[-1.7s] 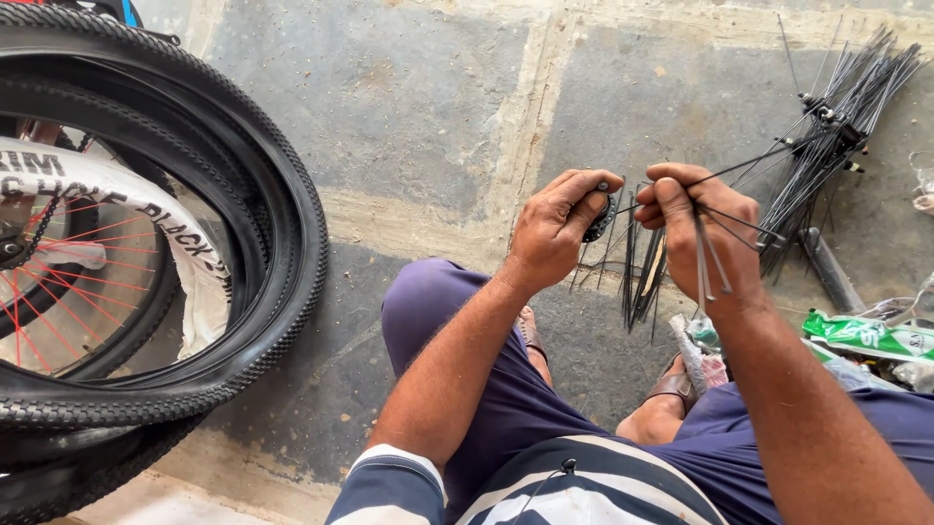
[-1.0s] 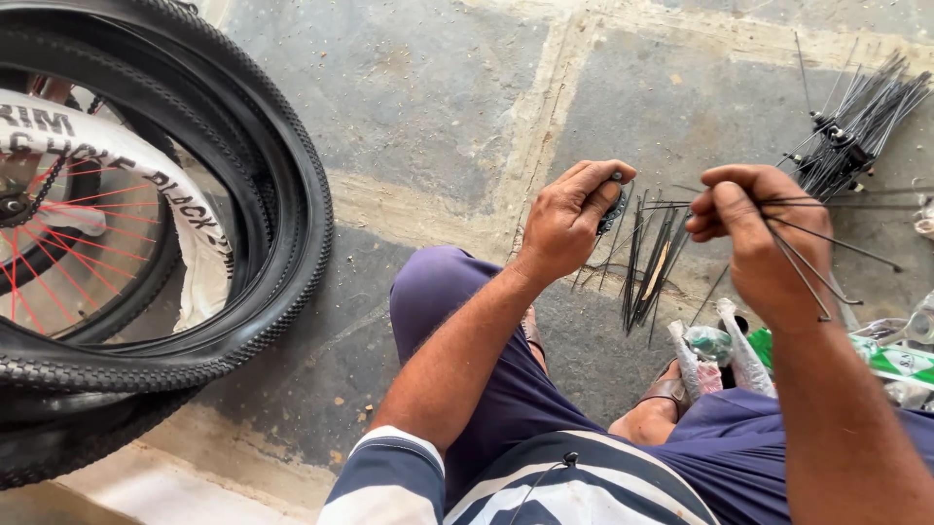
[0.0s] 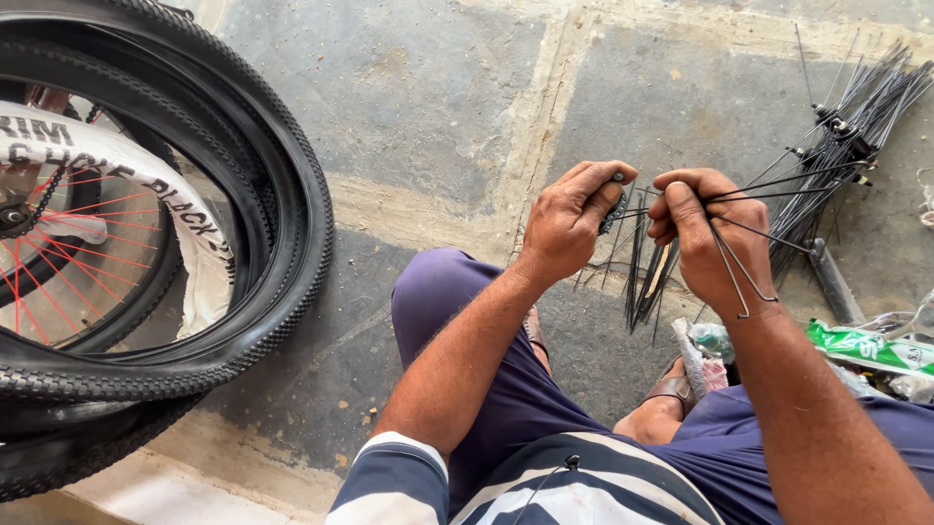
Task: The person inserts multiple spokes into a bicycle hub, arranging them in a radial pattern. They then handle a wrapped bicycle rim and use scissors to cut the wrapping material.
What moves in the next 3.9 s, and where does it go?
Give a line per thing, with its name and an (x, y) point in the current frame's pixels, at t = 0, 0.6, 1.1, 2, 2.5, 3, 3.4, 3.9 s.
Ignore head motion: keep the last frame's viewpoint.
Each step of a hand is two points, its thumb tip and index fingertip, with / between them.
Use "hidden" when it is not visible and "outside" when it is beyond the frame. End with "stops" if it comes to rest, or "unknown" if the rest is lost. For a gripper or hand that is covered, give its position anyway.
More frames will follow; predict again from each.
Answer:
bunch of black spokes: (708, 206) (766, 179) (726, 191) (726, 193) (760, 203) (751, 192) (696, 195) (743, 162)
right hand: (673, 187)/(656, 185) (730, 168)/(703, 175) (692, 176)/(671, 183) (692, 173)/(676, 177) (731, 183)/(702, 194) (693, 178)/(685, 181) (671, 190)/(668, 192) (737, 145)/(749, 119)

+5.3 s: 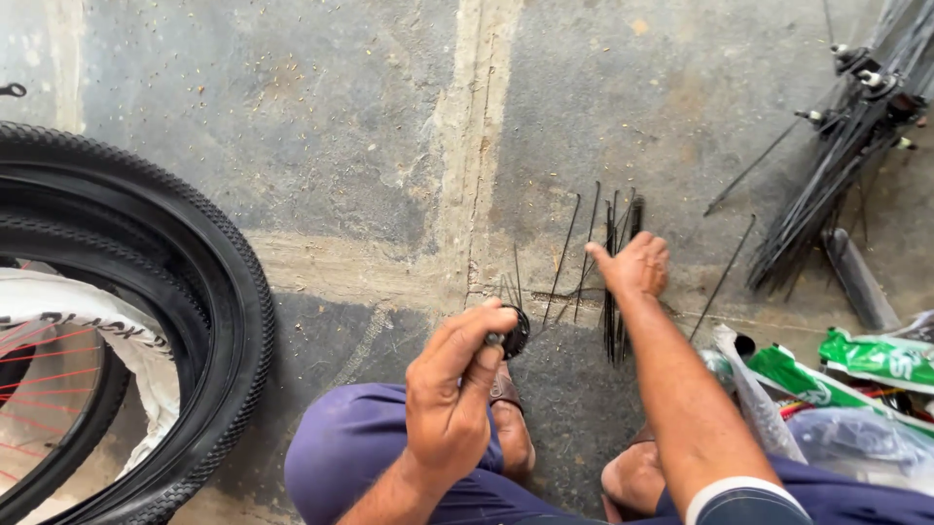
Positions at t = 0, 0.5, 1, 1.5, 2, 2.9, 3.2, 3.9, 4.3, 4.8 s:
black bicycle hub: (509, 331) (517, 367) (527, 425) (510, 482) outside outside outside (532, 521) (532, 511) (530, 510)
bunch of black spokes: (628, 274) (649, 278) (717, 290) outside outside outside outside outside outside outside
left hand: (496, 343)/(506, 318) (507, 368)/(520, 343) (521, 414)/(537, 388) (501, 474)/(521, 451) outside outside outside (542, 520)/(564, 500) (542, 510)/(564, 490) (531, 507)/(554, 480)
right hand: (588, 246)/(644, 238) (637, 256)/(636, 263) (687, 278)/(685, 279) outside outside outside/(674, 486) outside outside outside outside

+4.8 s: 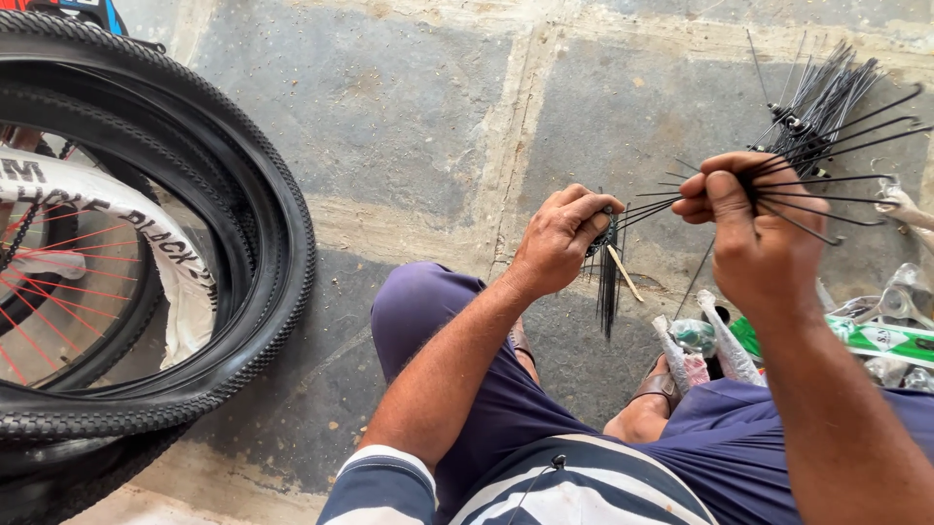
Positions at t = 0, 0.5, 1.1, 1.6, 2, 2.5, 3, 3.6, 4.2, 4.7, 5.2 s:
bunch of black spokes: (756, 182) (740, 183) (749, 171) (717, 203) (739, 173) (760, 160) (678, 190) (739, 164) (721, 171) (718, 185) (763, 142)
left hand: (607, 214)/(618, 209) (607, 212)/(616, 207) (598, 207)/(612, 202) (603, 204)/(616, 198) (598, 204)/(612, 200) stops
right hand: (716, 174)/(706, 171) (708, 169)/(702, 168) (711, 157)/(702, 156) (670, 170)/(668, 171) (699, 157)/(694, 157) (723, 149)/(710, 146) (634, 195)/(625, 190) (705, 148)/(677, 163) (676, 153)/(656, 172) (674, 166)/(655, 183) (704, 120)/(681, 134)

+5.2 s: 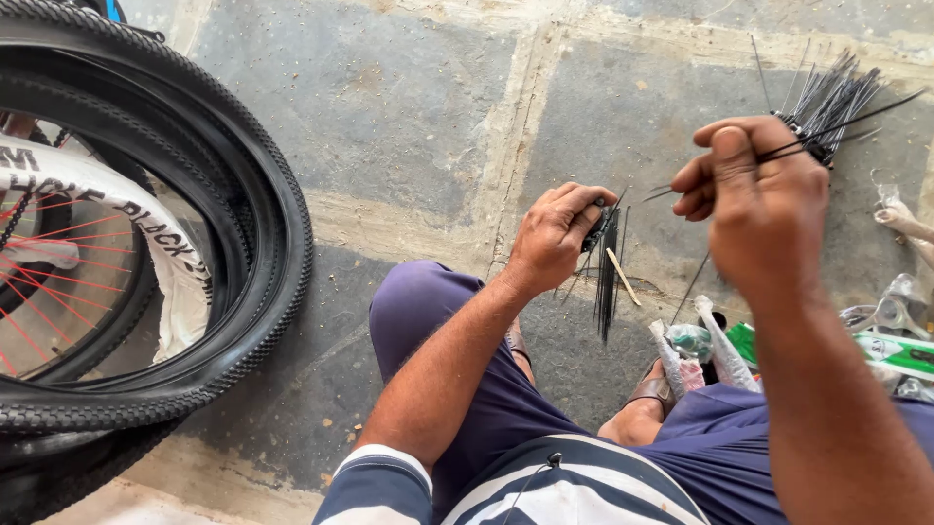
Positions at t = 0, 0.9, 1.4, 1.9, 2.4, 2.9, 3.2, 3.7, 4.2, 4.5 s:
black bicycle hub: (595, 225) (600, 228) (604, 225) (682, 267) (682, 316) (771, 225) (768, 212) (642, 265) (646, 266) (628, 258)
bunch of black spokes: (773, 153) hidden hidden hidden hidden hidden hidden outside (902, 261) (856, 245)
left hand: (596, 207)/(610, 201) (603, 207)/(614, 195) (610, 210)/(621, 199) (700, 262)/(716, 241) (645, 197)/(706, 173) (706, 296)/(785, 307) (687, 260)/(639, 236) (594, 203)/(579, 225) (598, 213)/(562, 231) (579, 213)/(544, 231)
right hand: (714, 128)/(689, 142) (636, 171)/(643, 182) (665, 223)/(665, 210) (636, 258)/(634, 232) (767, 223)/(749, 187) (855, 171)/(857, 146) (828, 253)/(837, 188) (932, 300)/(898, 301) (931, 238)/(897, 245) (867, 223)/(844, 242)

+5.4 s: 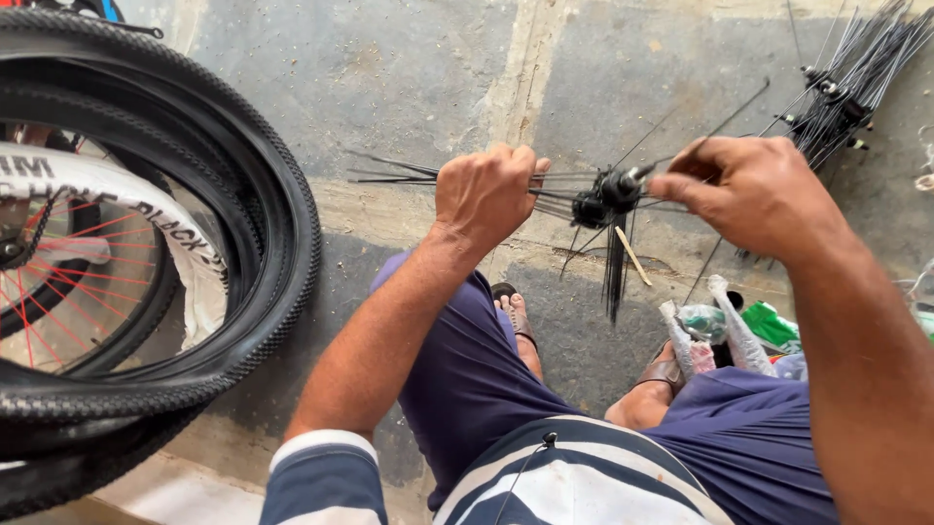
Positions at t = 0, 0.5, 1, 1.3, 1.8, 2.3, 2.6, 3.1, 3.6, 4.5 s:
black bicycle hub: (607, 198) (567, 114) (576, 111) (574, 111) (574, 113) (580, 196) (568, 267) (559, 284) (556, 284) (549, 296)
small wooden stick: (633, 257) (625, 237) (749, 136) (768, 67) stops
bunch of black spokes: (616, 257) (616, 257) (616, 257) (615, 251) (703, 214) (883, 188) (729, 259) (682, 278) (628, 282) (562, 263)
left hand: (544, 160)/(512, 184) (510, 104)/(484, 123) (520, 102)/(495, 119) (521, 102)/(496, 119) (519, 99)/(491, 122) (540, 153)/(492, 160) (550, 214)/(497, 204) (544, 226)/(491, 219) (541, 228)/(487, 220) (540, 236)/(487, 223)
right hand: (676, 167)/(685, 167) (631, 236)/(637, 235) (651, 191)/(670, 198) (619, 218)/(630, 214) (686, 189)/(681, 189) (923, 190)/(877, 183) (703, 261)/(690, 255) (648, 304)/(649, 298) (619, 313)/(629, 303) (581, 286)/(588, 280)

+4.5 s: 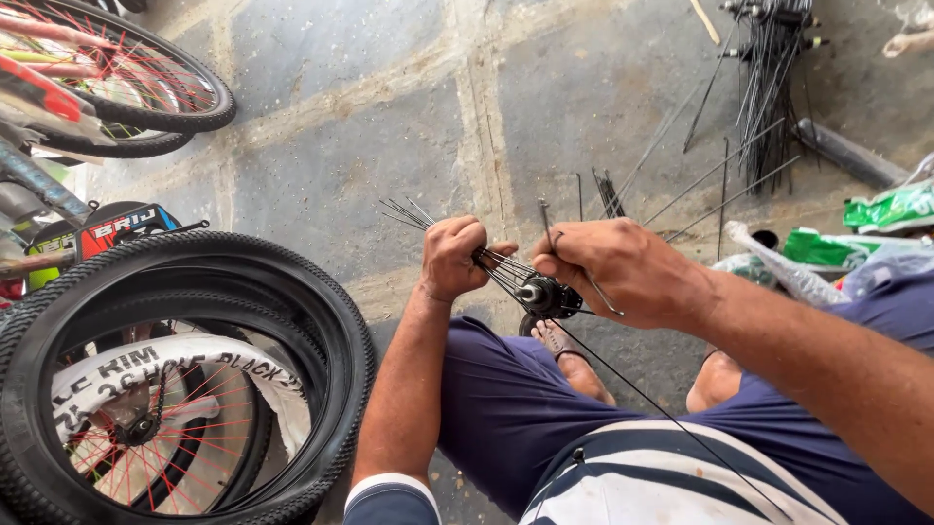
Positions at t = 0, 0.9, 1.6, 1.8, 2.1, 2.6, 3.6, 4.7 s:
black bicycle hub: (550, 295) (556, 290) (555, 284) (548, 277) (547, 271) (479, 225) (442, 193) (502, 250)
bunch of black spokes: (569, 262) (716, 206) (585, 248) (616, 218) (607, 211) hidden hidden hidden
left hand: (520, 246)/(470, 254) (522, 244)/(472, 255) (520, 240)/(469, 252) (512, 235)/(463, 250) (510, 230)/(462, 245) (429, 205)/(394, 237) (395, 190)/(370, 225) (458, 225)/(419, 247)
right hand: (539, 271)/(548, 264) (644, 216)/(612, 215) (562, 260)/(554, 254) (567, 234)/(554, 233) (558, 227)/(549, 224) (672, 104)/(681, 96) (585, 237)/(590, 235) (752, 116)/(749, 112)

